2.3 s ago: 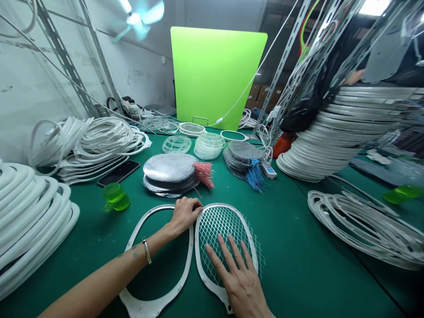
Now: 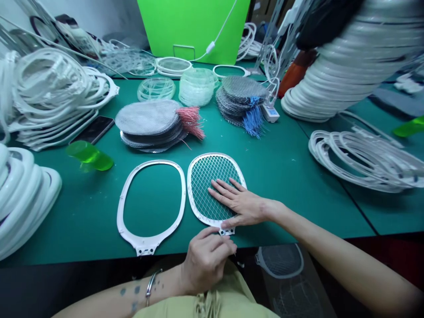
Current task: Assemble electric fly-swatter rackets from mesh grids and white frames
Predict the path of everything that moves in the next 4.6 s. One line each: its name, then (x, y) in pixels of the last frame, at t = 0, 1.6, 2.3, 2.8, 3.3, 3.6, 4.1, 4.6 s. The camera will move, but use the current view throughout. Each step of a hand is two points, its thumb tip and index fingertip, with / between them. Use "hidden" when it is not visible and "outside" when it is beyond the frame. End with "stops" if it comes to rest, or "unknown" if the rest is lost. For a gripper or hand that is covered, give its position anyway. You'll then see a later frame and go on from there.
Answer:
translucent ribbed plastic spacer grid: hidden (182, 48) (221, 185) (219, 184) (218, 185) (217, 184) (217, 183) (219, 186)
right hand: (221, 229)/(208, 190) (191, 82)/(197, 89) (228, 209)/(227, 215) (226, 208)/(224, 215) (225, 209)/(224, 216) (225, 209)/(222, 215) (221, 213)/(221, 215) (238, 237)/(229, 231)

